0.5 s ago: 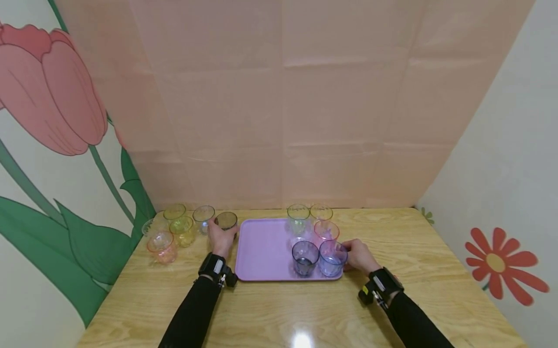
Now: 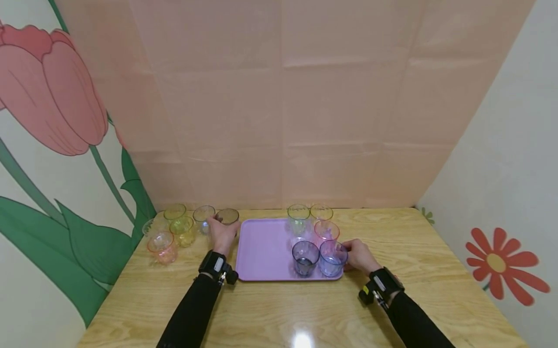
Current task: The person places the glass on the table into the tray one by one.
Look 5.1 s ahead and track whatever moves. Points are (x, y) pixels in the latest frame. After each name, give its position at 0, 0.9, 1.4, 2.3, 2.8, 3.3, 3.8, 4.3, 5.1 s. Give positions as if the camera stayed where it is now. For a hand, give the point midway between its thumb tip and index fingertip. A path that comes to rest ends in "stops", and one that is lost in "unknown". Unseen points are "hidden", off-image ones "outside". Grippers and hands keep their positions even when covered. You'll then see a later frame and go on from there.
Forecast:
dark gray glass: (228, 221) (247, 216) (258, 216) (271, 215) (274, 218) stops
left hand: (244, 218) (265, 213) (277, 212) (289, 212) (290, 216) (291, 217) (291, 216) (289, 219) (269, 215)

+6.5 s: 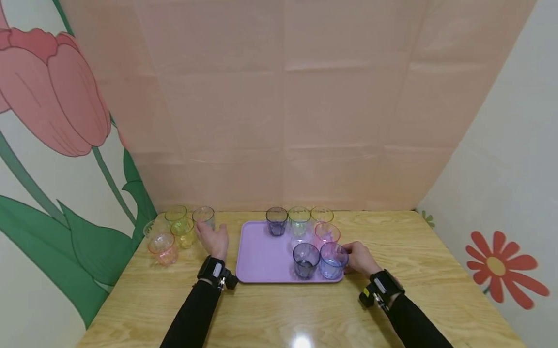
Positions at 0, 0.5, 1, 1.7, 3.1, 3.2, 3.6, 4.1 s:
light blue glass: (204, 219) (207, 216) (208, 213) (215, 213) (225, 216) (227, 216) (235, 221) (249, 226)
left hand: (225, 221) (225, 221) (224, 216) (226, 213) (243, 212) (245, 212) (255, 216) (269, 222)

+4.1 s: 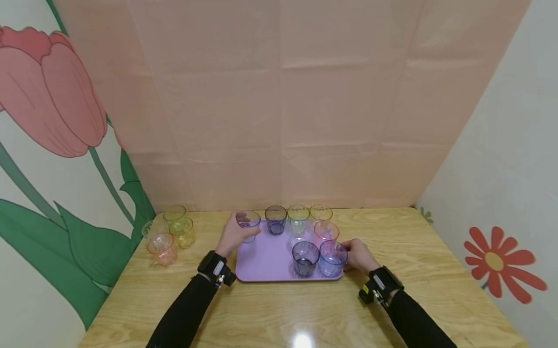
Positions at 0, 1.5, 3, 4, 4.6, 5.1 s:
light blue glass: (248, 225) (275, 238) stops
left hand: (268, 221) (292, 236) (293, 235) (271, 232) (248, 226) (232, 228)

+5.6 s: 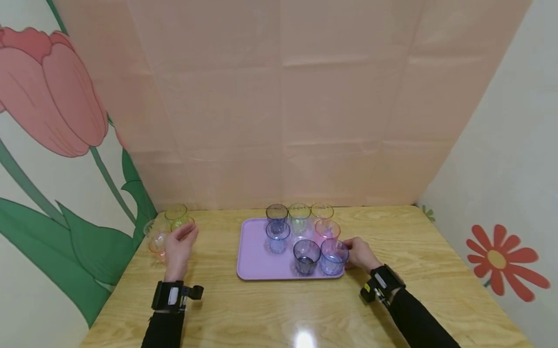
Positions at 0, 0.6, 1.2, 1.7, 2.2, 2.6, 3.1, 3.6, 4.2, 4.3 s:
pink glass: (161, 246) (161, 246) (164, 247) (164, 247) (164, 246) (160, 244) (155, 244) (173, 237) (215, 236) (223, 237)
left hand: (208, 226) (176, 230) (175, 241) (178, 246) (179, 246) (177, 244) (173, 235) (194, 228) (234, 230) (242, 232)

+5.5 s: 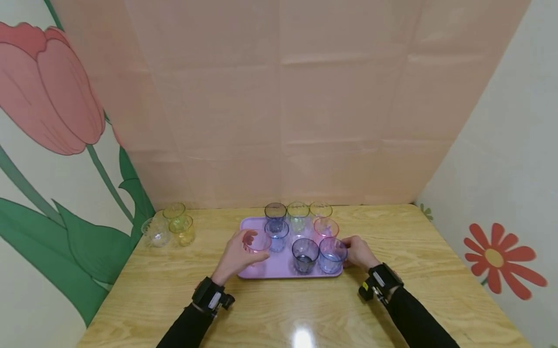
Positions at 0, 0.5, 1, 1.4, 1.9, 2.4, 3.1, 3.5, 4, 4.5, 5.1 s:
pink glass: (256, 247) (268, 253) (274, 255) stops
left hand: (278, 245) (286, 252) (291, 256) (294, 257) (290, 256) (263, 244) (223, 227) (201, 226) stops

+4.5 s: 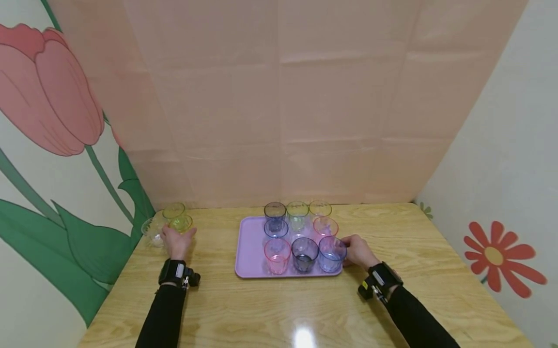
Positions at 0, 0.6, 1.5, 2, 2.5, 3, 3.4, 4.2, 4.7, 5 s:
yellow glass: (181, 228) (183, 228) (195, 221) (212, 215) (227, 214) (242, 214) (250, 216) stops
left hand: (193, 226) (197, 226) (212, 216) (230, 210) (245, 209) (260, 211) (266, 213) stops

